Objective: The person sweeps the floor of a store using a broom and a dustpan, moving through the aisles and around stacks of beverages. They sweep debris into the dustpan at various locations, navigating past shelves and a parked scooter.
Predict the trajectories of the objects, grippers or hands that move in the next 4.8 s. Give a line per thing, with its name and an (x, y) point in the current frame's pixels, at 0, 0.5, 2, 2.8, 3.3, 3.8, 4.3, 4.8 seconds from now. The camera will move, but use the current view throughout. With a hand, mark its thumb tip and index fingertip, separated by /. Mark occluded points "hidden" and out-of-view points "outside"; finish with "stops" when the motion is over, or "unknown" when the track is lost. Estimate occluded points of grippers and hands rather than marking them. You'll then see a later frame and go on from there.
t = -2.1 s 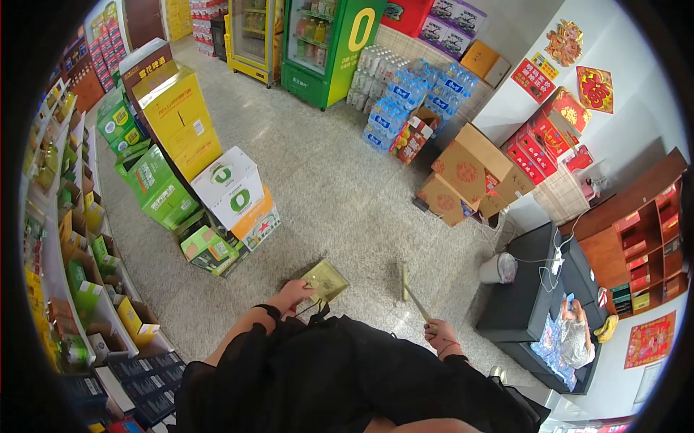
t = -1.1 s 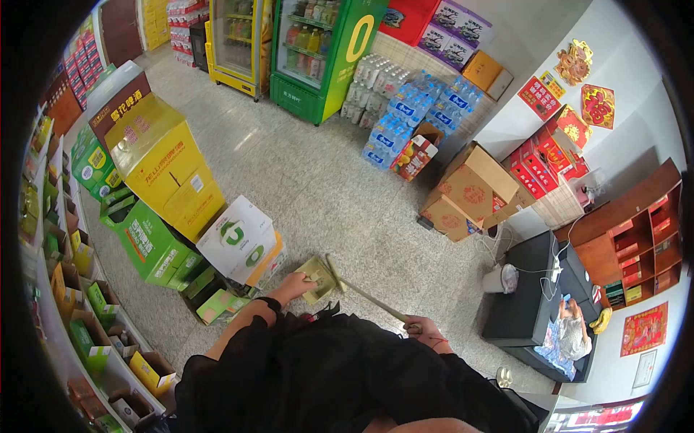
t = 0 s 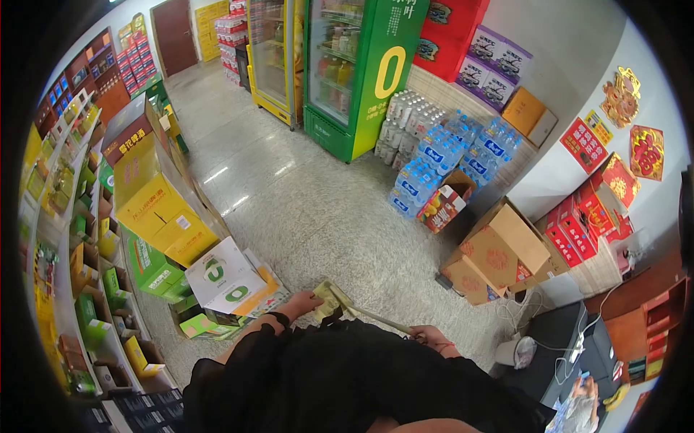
pale green broom: (373, 316) (429, 291) (359, 192) (335, 164) (365, 141) (321, 149) (308, 131) (289, 130)
pale green long-handled dustpan: (329, 300) (334, 286) (284, 203) (303, 177) (307, 163) (293, 159) (263, 149) (246, 152)
left hand: (323, 302)/(314, 304) (328, 282)/(319, 287) (277, 205)/(274, 211) (294, 175)/(289, 184) (296, 165)/(293, 173) (283, 162)/(281, 169) (255, 153)/(253, 160) (237, 156)/(236, 162)
right hand: (414, 331)/(409, 330) (454, 310)/(453, 312) (377, 205)/(377, 208) (368, 159)/(366, 161) (377, 146)/(378, 148) (342, 148)/(342, 149) (330, 127)/(330, 130) (301, 130)/(303, 132)

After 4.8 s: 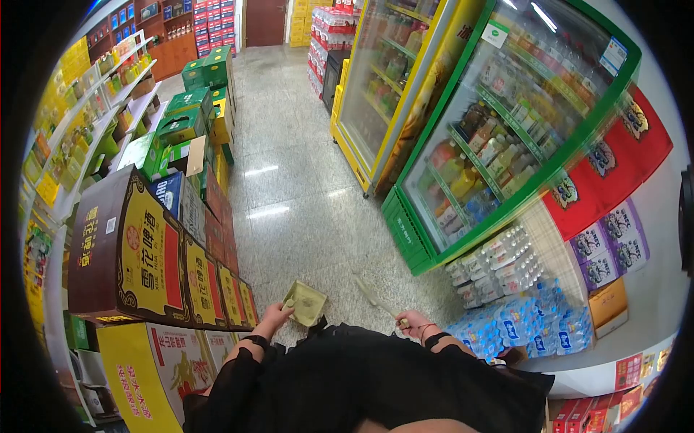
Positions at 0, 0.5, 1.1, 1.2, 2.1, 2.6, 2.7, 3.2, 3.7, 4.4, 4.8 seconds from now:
pale green broom: (381, 303) (356, 279) (401, 221) (398, 224) (389, 198) (344, 188) (332, 190) (323, 178) (344, 147) (331, 132) (346, 121)
pale green long-handled dustpan: (307, 303) (305, 285) (337, 252) (345, 246) (332, 219) (298, 203) (293, 202) (288, 193) (291, 178) (302, 154) (310, 148)
left hand: (293, 311)/(288, 312) (293, 293)/(289, 296) (318, 262)/(315, 267) (326, 254)/(324, 260) (312, 225)/(309, 228) (277, 209)/(276, 214) (275, 209)/(273, 213) (265, 198)/(263, 202) (263, 184)/(262, 190) (277, 156)/(276, 160) (283, 150)/(282, 154)
right hand: (398, 315)/(399, 318) (398, 280)/(394, 282) (408, 231)/(410, 233) (409, 231)/(413, 232) (404, 207)/(406, 209) (354, 199)/(355, 202) (345, 201)/(346, 204) (348, 180)/(346, 185) (344, 156)/(345, 156) (347, 134)/(348, 135) (355, 127)/(355, 128)

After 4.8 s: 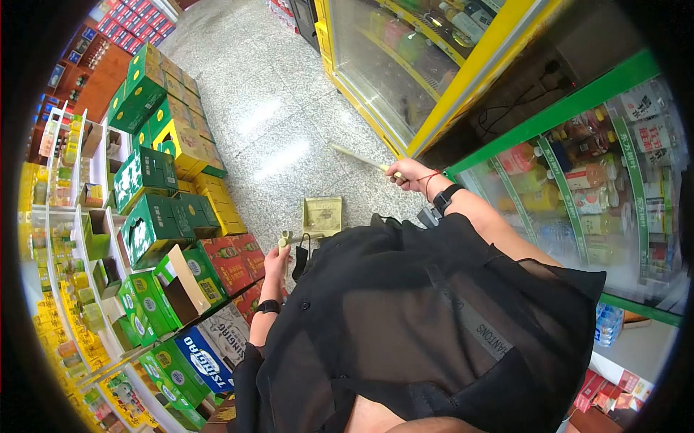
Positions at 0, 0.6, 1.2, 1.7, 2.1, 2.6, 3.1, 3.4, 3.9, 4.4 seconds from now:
pale green broom: (368, 161) (323, 188) (289, 176) (291, 167) (242, 159) (271, 91) (290, 81) (261, 103) (252, 85) (254, 80)
pale green long-handled dustpan: (322, 216) (287, 210) (242, 202) (231, 201) (232, 181) (241, 145) (247, 129) (241, 127) (226, 117) (202, 118)
left hand: (287, 246)/(289, 249) (257, 230)/(258, 231) (224, 223)/(226, 224) (210, 220)/(212, 224) (211, 200)/(213, 205) (217, 172)/(219, 177) (222, 151)/(223, 156) (219, 144)/(221, 149) (201, 134)/(203, 138) (184, 133)/(186, 137)
right hand: (387, 174)/(388, 175) (345, 198)/(348, 199) (320, 184)/(321, 181) (301, 177)/(303, 177) (268, 160)/(268, 161) (297, 89)/(296, 92) (297, 89)/(299, 88) (285, 96)/(285, 100) (276, 78)/(277, 82) (256, 86)/(258, 87)

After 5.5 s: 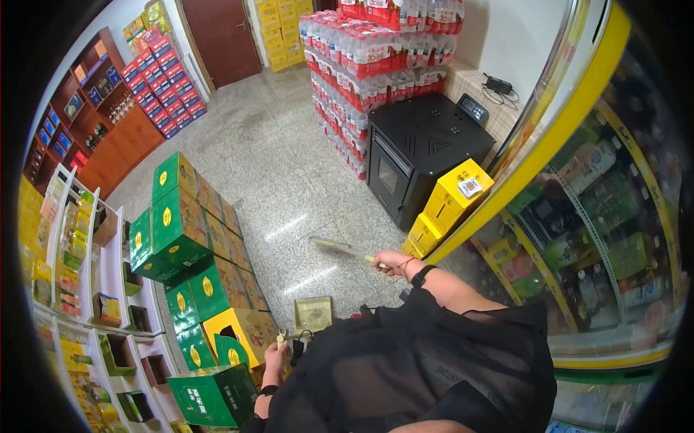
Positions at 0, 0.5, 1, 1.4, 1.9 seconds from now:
pale green broom: (351, 252) (392, 247) (375, 275) (379, 258) (382, 223)
pale green long-handled dustpan: (312, 314) (334, 300) (344, 288) (341, 268) (313, 246)
left hand: (288, 343)/(287, 346) (292, 322)/(293, 325) (308, 296)/(307, 300) (309, 276)/(307, 281) (277, 251)/(276, 255)
right hand: (372, 265)/(376, 267) (395, 265)/(396, 263) (402, 281)/(400, 282) (415, 270)/(410, 270) (377, 238)/(381, 238)

